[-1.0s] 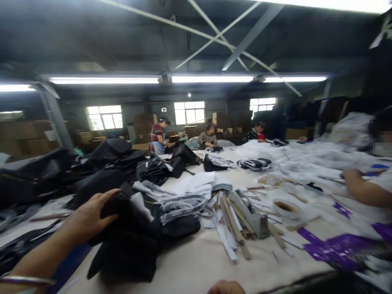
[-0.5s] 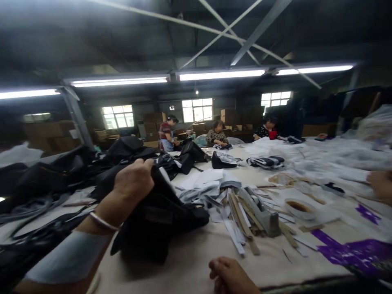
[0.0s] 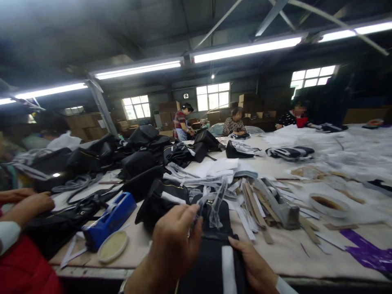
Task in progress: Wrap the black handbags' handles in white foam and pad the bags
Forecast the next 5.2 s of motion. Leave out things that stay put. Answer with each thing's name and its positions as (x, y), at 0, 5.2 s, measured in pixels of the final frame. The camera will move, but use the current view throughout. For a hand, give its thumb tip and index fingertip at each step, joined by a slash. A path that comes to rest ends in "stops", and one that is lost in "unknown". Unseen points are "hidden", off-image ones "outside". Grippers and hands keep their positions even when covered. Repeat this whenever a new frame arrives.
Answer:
black handbag: (209, 253) outside
right hand: (229, 237)/(224, 237) outside

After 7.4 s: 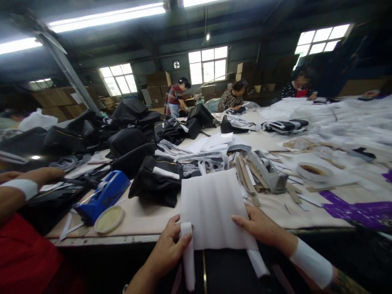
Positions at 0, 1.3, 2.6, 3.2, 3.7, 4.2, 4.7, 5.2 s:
black handbag: (225, 268) (228, 280) (205, 190) stops
white foam sheet: (213, 211) (213, 223) (212, 235) (228, 239) stops
foam-wrapped black bag strap: (208, 166) (208, 166) (208, 166) (202, 180) (176, 178) (136, 174) (211, 199) (214, 200)
left hand: (189, 233)/(192, 227) (195, 234)/(194, 237) (190, 242)/(186, 223) (188, 225)/(187, 215) (155, 146)/(165, 144) (118, 158)/(130, 151) (188, 223)/(191, 224) (221, 204)/(221, 207)
right hand: (233, 217)/(230, 214) (249, 233)/(249, 229) (255, 219)/(258, 225) (201, 172)/(202, 178) (205, 201)/(207, 208) (209, 165)/(215, 171) (212, 160)/(211, 163) (201, 174)/(203, 163)

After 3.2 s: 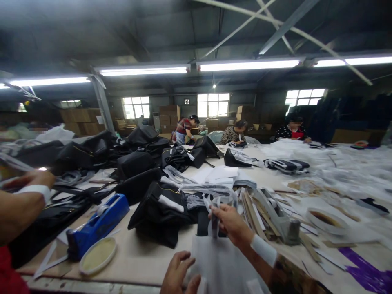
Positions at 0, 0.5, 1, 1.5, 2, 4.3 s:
foam-wrapped black bag strap: (214, 216) (191, 211) (163, 203) (230, 241) (230, 243) (233, 249)
left hand: (195, 273)/(194, 258) (176, 176)/(183, 175) (160, 189)/(162, 181) (213, 266)/(210, 268) (237, 248)/(235, 252) (234, 271)/(238, 288)
right hand: (211, 207)/(212, 214) (215, 242)/(217, 252) (220, 199)/(226, 207) (222, 194)/(222, 197) (213, 209)/(214, 197) (231, 186)/(228, 192)

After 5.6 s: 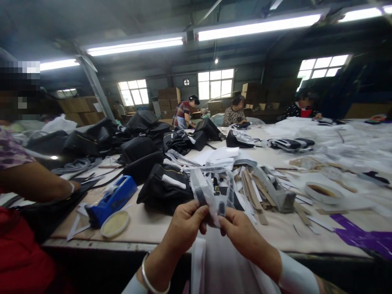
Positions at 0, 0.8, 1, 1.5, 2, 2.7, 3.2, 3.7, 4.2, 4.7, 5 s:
foam-wrapped black bag strap: (207, 198) (207, 206) (209, 205) (206, 203) (206, 213) (208, 216) (220, 225) (209, 221) (210, 228) stops
left hand: (211, 206)/(212, 219) (209, 222)/(208, 233) (214, 231)/(215, 243) (210, 225)/(210, 232) (216, 246)/(216, 251) (212, 248)/(216, 254) (217, 255)/(224, 262) (215, 238)/(214, 247) (220, 261)/(221, 261) (213, 237)/(214, 246) (208, 249)/(211, 257)
right hand: (215, 218)/(217, 227) (218, 218)/(215, 217) (211, 225)/(217, 237) (215, 235)/(215, 246) (211, 242)/(211, 250) (209, 249)/(209, 256) (221, 247)/(221, 260) (217, 251)/(212, 256) (207, 248)/(213, 256) (213, 247)/(222, 254) (209, 225)/(217, 233)

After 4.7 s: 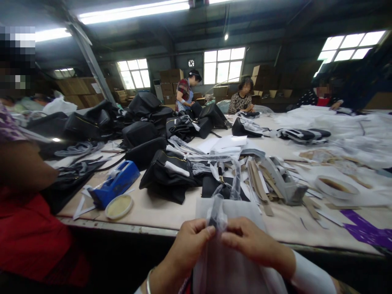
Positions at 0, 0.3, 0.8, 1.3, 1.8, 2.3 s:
foam-wrapped black bag strap: (217, 216) (216, 216) (221, 219) (224, 220) (221, 219) (219, 217)
left hand: (219, 228)/(220, 237) (213, 238)/(215, 246) (202, 259)/(196, 261) (205, 277)/(210, 273) (216, 270)/(221, 264) (219, 250)/(224, 247)
right hand: (219, 239)/(228, 244) (214, 215)/(222, 223) (219, 219)/(227, 229) (220, 219)/(227, 229) (217, 231)/(227, 244) (215, 237)/(220, 250)

